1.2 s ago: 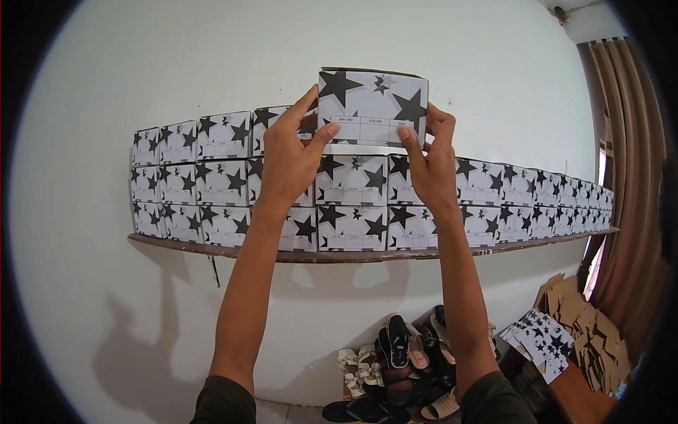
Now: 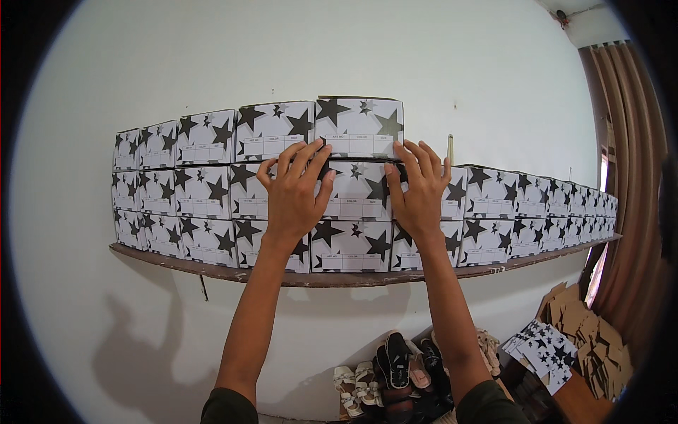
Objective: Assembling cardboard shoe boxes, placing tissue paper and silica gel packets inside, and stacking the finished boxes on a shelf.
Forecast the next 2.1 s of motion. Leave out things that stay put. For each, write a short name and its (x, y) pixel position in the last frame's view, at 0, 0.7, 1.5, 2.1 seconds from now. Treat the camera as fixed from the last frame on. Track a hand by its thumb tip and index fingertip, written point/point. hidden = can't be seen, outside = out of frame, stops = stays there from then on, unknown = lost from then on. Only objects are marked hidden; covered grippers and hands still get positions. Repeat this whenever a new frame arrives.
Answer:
left hand: (329, 173)/(327, 150) (360, 310)/(329, 250) (497, 420)/(495, 404) (539, 406)/(534, 395)
right hand: (389, 168)/(399, 147) (404, 289)/(441, 238) outside/(545, 415) (562, 411)/(573, 401)

